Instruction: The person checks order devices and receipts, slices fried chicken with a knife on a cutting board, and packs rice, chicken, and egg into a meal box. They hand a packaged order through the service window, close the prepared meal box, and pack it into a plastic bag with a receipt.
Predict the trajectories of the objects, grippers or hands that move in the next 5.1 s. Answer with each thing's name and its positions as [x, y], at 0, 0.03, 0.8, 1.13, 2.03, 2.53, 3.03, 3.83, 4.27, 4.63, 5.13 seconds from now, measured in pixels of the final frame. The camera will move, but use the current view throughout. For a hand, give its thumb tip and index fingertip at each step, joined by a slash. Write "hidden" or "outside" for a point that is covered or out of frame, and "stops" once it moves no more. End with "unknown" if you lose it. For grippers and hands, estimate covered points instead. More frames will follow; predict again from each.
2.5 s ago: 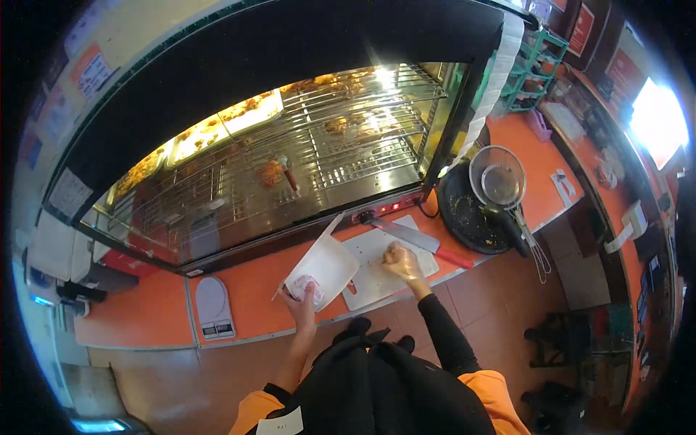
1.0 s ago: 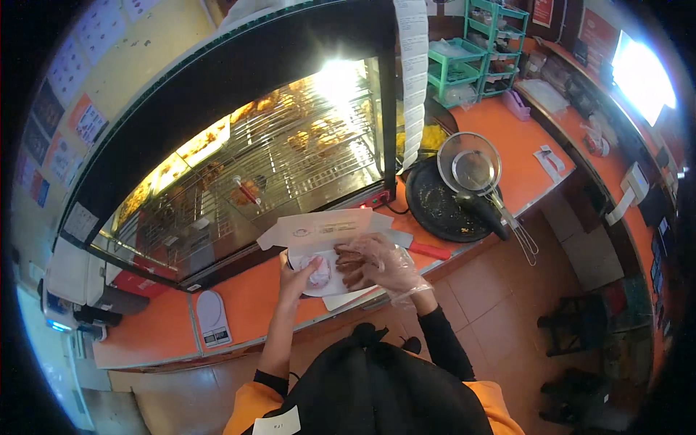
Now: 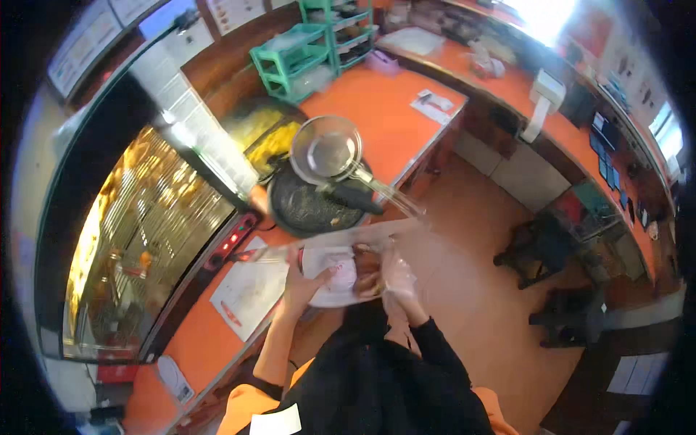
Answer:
orange cardboard meal box: [340, 270] [354, 262] [415, 128] [401, 136] [390, 116] stops
sliced fried chicken: [368, 271] [381, 265] [431, 129] [413, 133] [403, 114] stops
paper-wrapped rice: [339, 274] [353, 268] [411, 138] [401, 146] [393, 125] stops
dark sauce packet: hidden hidden hidden hidden hidden hidden [359, 65] [384, 93] [384, 117] [380, 126] hidden
small sauce packet: hidden hidden hidden hidden hidden hidden hidden hidden [394, 81] [386, 120] hidden
left hand: [337, 270]/[313, 244] [347, 266]/[323, 237] [406, 140]/[374, 136] [395, 146]/[368, 152] [390, 136]/[374, 137] [401, 101]/[395, 103] [362, 64]/[358, 65] [385, 93]/[382, 92] [388, 119]/[383, 111] [384, 127]/[373, 126] [377, 127]/[372, 121]
right hand: [392, 247]/[395, 244] [401, 243]/[403, 241] [450, 124]/[446, 130] [480, 134]/[477, 139] [405, 57]/[398, 53] [362, 64]/[362, 61] [352, 61]/[353, 62] [369, 48]/[366, 45] [397, 80]/[391, 81] [390, 125]/[384, 124] [348, 87]/[351, 88]

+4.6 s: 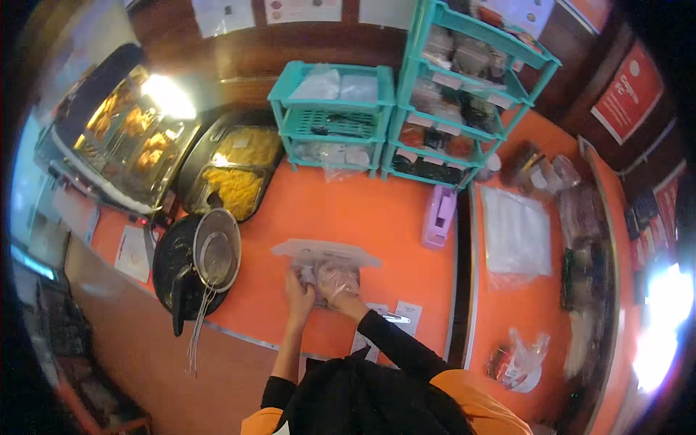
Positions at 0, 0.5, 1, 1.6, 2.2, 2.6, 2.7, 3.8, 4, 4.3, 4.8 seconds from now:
black mesh food cover: [231, 163] [231, 163] [225, 170] [205, 155] [192, 147] [209, 136] [194, 149] [190, 142] [186, 144] [187, 141] [181, 142]
left hand: [307, 281]/[299, 268] [249, 288]/[251, 279] [197, 206]/[209, 215] [184, 183]/[193, 181] [176, 165]/[184, 168] [185, 149]/[196, 164] [176, 162]/[188, 179] [178, 156]/[189, 167] [175, 159]/[186, 170] stops
right hand: [323, 284]/[323, 276] [283, 217]/[290, 219] [283, 224]/[289, 230] [255, 188]/[252, 184] [221, 205]/[227, 204] [229, 177]/[226, 170] [207, 193]/[206, 184] [219, 192]/[218, 189] [214, 201]/[215, 193] [214, 208]/[215, 197] [207, 194]/[214, 199]

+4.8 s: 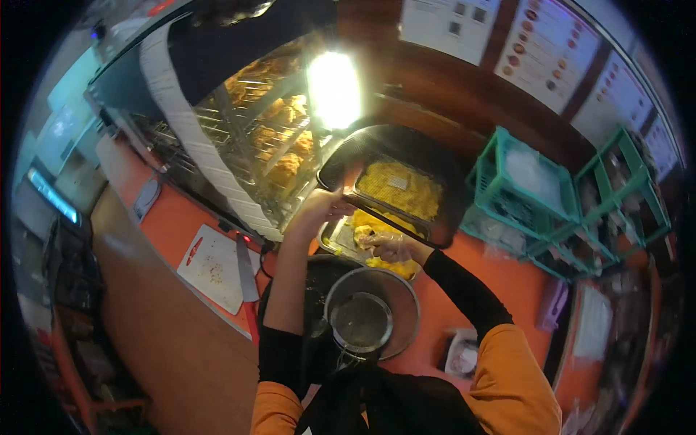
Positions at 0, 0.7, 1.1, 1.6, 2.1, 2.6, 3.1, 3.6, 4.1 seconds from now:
black mesh food cover: [394, 183] [398, 180] [400, 176] [395, 173] [386, 198] [387, 200] [416, 215] stops
small serving scoop: [365, 241] [461, 348] [474, 358] [431, 295] hidden hidden hidden hidden hidden
scrambled egg portion: [362, 233] [446, 348] [457, 351] stops
left hand: [341, 190]/[350, 203] [321, 182]/[329, 185] [322, 181]/[333, 180] [322, 186]/[332, 184] [316, 230]/[319, 230] [324, 229]/[325, 231] [325, 242]/[330, 241] [382, 355]/[388, 336] [392, 354]/[397, 337]
right hand: [362, 238]/[369, 247] [442, 357]/[465, 345] [461, 363]/[472, 345] [427, 308]/[429, 291] [392, 290]/[385, 280] [406, 295]/[410, 296] [406, 287]/[410, 284] [342, 239]/[356, 207] [380, 321]/[397, 272]

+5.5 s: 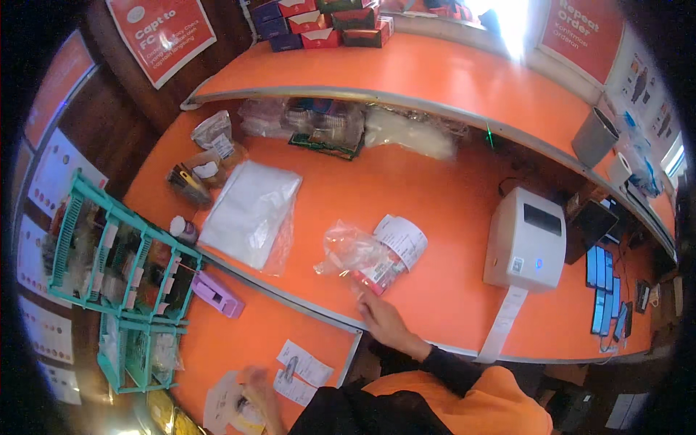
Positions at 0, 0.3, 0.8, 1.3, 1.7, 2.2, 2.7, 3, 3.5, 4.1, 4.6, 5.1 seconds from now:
orange cardboard meal box: [239, 407] [239, 407] [239, 407] [239, 407] [239, 407] [239, 407] [239, 407] [239, 407] [239, 407] [249, 418] [265, 419] [269, 417]
sliced fried chicken: [253, 401] [253, 401] [253, 401] [253, 401] [253, 401] [253, 401] [253, 401] [253, 401] [253, 401] [267, 423] hidden hidden
scrambled egg portion: [246, 423] [246, 423] [246, 423] [246, 423] [246, 423] [246, 423] [246, 423] [246, 423] [246, 423] [235, 406] hidden hidden
bagged order with receipt: [375, 254] [376, 251] [372, 249] [378, 234] [422, 74] [442, 46] hidden hidden hidden hidden hidden hidden
left hand: [270, 364]/[264, 355] [386, 285]/[371, 266] [376, 267]/[362, 260] [371, 244]/[362, 238] [417, 71]/[398, 70] [456, 48]/[443, 51] [307, 336]/[299, 331] [324, 402]/[294, 388] [333, 400]/[293, 387] [299, 424]/[268, 430] outside [266, 433]/[275, 434]
right hand: [357, 311]/[359, 309] [425, 307]/[426, 305] [417, 318]/[420, 315] [417, 317]/[418, 312] [417, 313]/[419, 309] [423, 306]/[424, 305] [406, 288]/[411, 292] [313, 368]/[294, 349] [324, 387]/[303, 365] [266, 408]/[235, 392] [270, 406]/[268, 388] [274, 401]/[285, 394]

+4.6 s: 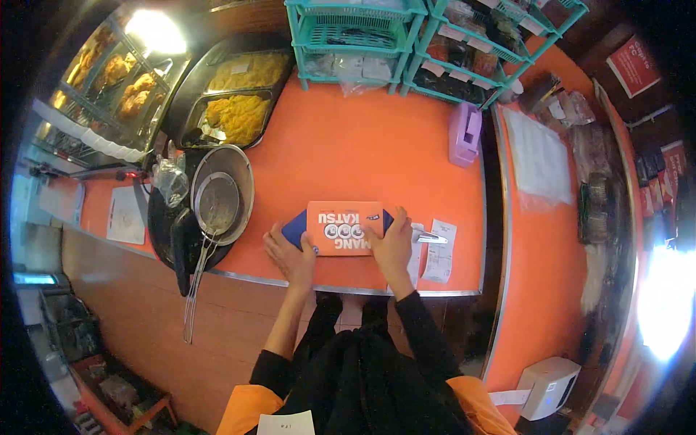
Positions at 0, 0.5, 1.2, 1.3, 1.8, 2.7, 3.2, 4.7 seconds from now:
orange cardboard meal box: [344, 228] [340, 229] [339, 224] [338, 225] [341, 232] [357, 256] stops
left hand: [299, 235]/[287, 226] [308, 230]/[301, 239] [303, 199]/[304, 192] [305, 201]/[301, 199] [326, 202]/[322, 194] [484, 349]/[494, 339] [500, 399]/[504, 394] [492, 402]/[494, 395]
right hand: [364, 229]/[390, 220] [375, 232]/[380, 240] [366, 211]/[370, 203] [365, 211]/[368, 205] [375, 204]/[368, 212] [503, 406]/[510, 412] [510, 402]/[517, 400] [507, 406]/[513, 409]

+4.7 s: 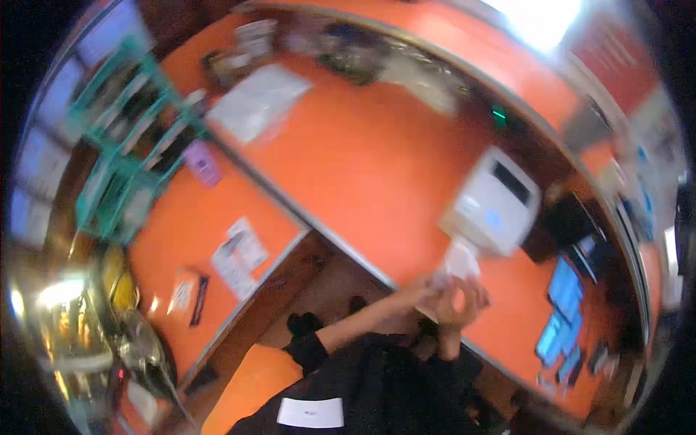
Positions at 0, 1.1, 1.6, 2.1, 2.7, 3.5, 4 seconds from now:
orange cardboard meal box: [188, 297] [173, 296] [146, 285] [150, 273] [169, 261] [158, 264] [158, 264]
white sticker label: [459, 261] [172, 289] [144, 281] [149, 276] [175, 263] [165, 257] [165, 257]
white sticker label: [463, 264] [161, 238] [135, 233] [142, 218] [179, 203] [178, 199] [131, 222]
left hand: [442, 288]/[445, 278] [194, 295]/[182, 273] [170, 290]/[164, 266] [177, 280]/[160, 257] [194, 275]/[173, 258] [123, 207]/[123, 212] [128, 232]/[130, 236]
right hand: [448, 281]/[456, 278] [176, 283]/[171, 239] [155, 265]/[138, 232] [160, 262]/[150, 213] [185, 231]/[186, 199] [185, 197]/[183, 190] [126, 219]/[126, 210]

